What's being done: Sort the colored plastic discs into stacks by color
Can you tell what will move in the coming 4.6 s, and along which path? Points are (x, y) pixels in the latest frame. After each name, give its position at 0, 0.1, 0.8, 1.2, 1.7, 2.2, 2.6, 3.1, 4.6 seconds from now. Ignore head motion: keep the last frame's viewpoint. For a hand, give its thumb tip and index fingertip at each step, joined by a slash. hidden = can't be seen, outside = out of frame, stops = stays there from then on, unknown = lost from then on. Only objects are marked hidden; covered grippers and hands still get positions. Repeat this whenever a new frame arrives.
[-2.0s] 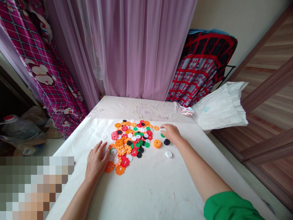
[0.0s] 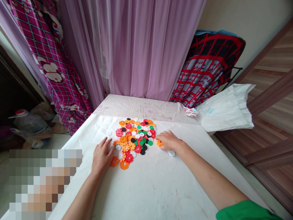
stack of orange discs: (159, 143) (159, 143) (159, 143) (159, 143) (159, 143) (159, 143) (159, 143) (159, 143) (184, 130)
orange plastic disc: hidden hidden (135, 144) (162, 140) (160, 141) (161, 142) (161, 142) hidden hidden
orange plastic disc: hidden hidden hidden hidden hidden (125, 148) (142, 143) (161, 142) hidden
right hand: (162, 146)/(157, 142) (157, 144)/(153, 139) (136, 148)/(133, 141) (165, 143)/(162, 136) (159, 141)/(155, 139) (122, 151)/(126, 146) (141, 145)/(142, 141) (163, 143)/(161, 138) (186, 135)/(181, 131)

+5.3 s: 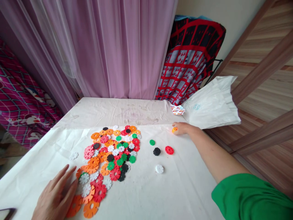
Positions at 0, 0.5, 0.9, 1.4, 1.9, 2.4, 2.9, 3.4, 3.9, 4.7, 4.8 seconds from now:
orange plastic disc: hidden hidden hidden hidden (126, 176) (128, 178) (137, 168) (143, 165) stops
red plastic disc: hidden hidden hidden hidden hidden hidden (129, 178) (129, 178) (129, 179) (169, 150) (169, 151)
orange plastic disc: (91, 209) (91, 209) (94, 204) (120, 186) (118, 191) stops
left hand: (73, 182)/(75, 167) (78, 181)/(81, 169) (102, 204)/(91, 179) (121, 188)/(115, 165) (111, 198)/(114, 185) (87, 196)/(95, 181) (96, 197)/(101, 181) (96, 198)/(103, 183) (97, 199)/(104, 183) stops
right hand: (177, 133)/(173, 126) (178, 177)/(172, 173) (157, 204)/(146, 204) (150, 192)/(144, 188) (133, 181)/(130, 175) (129, 181)/(126, 175) (138, 171)/(138, 164) (144, 167)/(143, 163) (125, 180)/(127, 176) (170, 150)/(170, 148) (171, 151)/(170, 149)

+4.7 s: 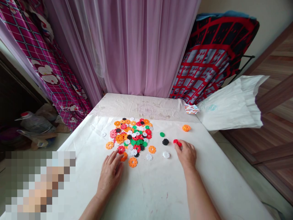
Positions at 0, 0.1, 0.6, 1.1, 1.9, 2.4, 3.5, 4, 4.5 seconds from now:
orange plastic disc: (133, 162) (133, 162) (133, 162) (133, 163) (153, 149) (152, 149) hidden hidden hidden
orange plastic disc: (124, 156) (124, 156) (124, 156) (124, 156) (124, 156) (124, 156) (153, 149) stops
left hand: (120, 163)/(124, 156) (120, 163)/(124, 155) (120, 164)/(125, 157) (115, 163)/(118, 155) (117, 163)/(120, 156) (102, 157)/(104, 151) (105, 157)/(107, 150) stops
right hand: (178, 142)/(178, 141) (179, 143)/(178, 141) (147, 157)/(143, 159) (134, 166)/(134, 163) (154, 151)/(154, 145) (143, 157)/(141, 158) (156, 150)/(155, 147) (144, 147)/(143, 143) (121, 164)/(119, 157)

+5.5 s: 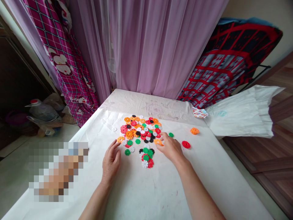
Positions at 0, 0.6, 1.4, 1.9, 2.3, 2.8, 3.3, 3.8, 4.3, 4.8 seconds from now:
orange plastic disc: (158, 142) (162, 147) (162, 148) (162, 149) (162, 149) hidden hidden hidden hidden hidden
orange plastic disc: hidden hidden hidden hidden (129, 134) (159, 140) (162, 148) (162, 149) (162, 149) hidden
orange plastic disc: (120, 140) (120, 140) (120, 140) (120, 140) (120, 140) (120, 140) (120, 140) (120, 140) (121, 138) (163, 148)
left hand: (118, 150)/(120, 144) (118, 150)/(120, 144) (150, 173)/(152, 156) (132, 152)/(136, 146) (116, 144)/(117, 139) (116, 145)/(117, 139) (118, 143)/(116, 138) (112, 142)/(112, 137) (112, 142)/(112, 137) unknown
right hand: (158, 144)/(159, 135) (163, 150)/(162, 142) (162, 147)/(160, 143) (152, 144)/(148, 144) (128, 138)/(128, 133) (158, 143)/(156, 137) (164, 151)/(161, 143) (132, 145)/(129, 144) (120, 140)/(120, 135) (165, 150)/(163, 146)

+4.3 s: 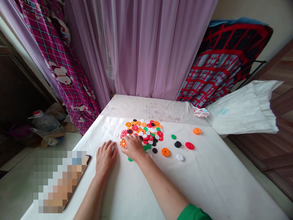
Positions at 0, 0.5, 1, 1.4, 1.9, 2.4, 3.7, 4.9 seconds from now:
orange plastic disc: (123, 144) (167, 151) stops
white plastic disc: (141, 162) (141, 162) (141, 162) (141, 160) (184, 156) (180, 156) hidden hidden
white plastic disc: hidden hidden hidden hidden (150, 156) (150, 156) (180, 156) hidden
right hand: (122, 146)/(122, 141) (169, 153)/(166, 149) (150, 159)/(149, 158) (141, 161)/(140, 159) (185, 158)/(185, 154) (182, 157)/(183, 154) (182, 157)/(181, 155) (154, 146)/(153, 138)

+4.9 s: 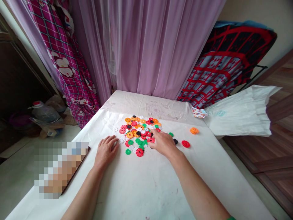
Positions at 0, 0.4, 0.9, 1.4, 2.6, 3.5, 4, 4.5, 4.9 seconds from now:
red plastic disc: (151, 140) (187, 141) (187, 142) (187, 142) (187, 142) hidden hidden hidden hidden
red plastic disc: (140, 152) (140, 152) (140, 152) (140, 152) (148, 150) (186, 142) stops
black plastic disc: hidden hidden hidden hidden (141, 150) (141, 150) (141, 150) (144, 149) (177, 150)
right hand: (151, 142)/(151, 134) (188, 142)/(189, 139) (185, 144)/(186, 140) (186, 144)/(187, 139) (149, 151)/(148, 145) (186, 143)/(185, 142) (151, 157)/(148, 156) (144, 150)/(143, 146) (176, 151)/(178, 148)

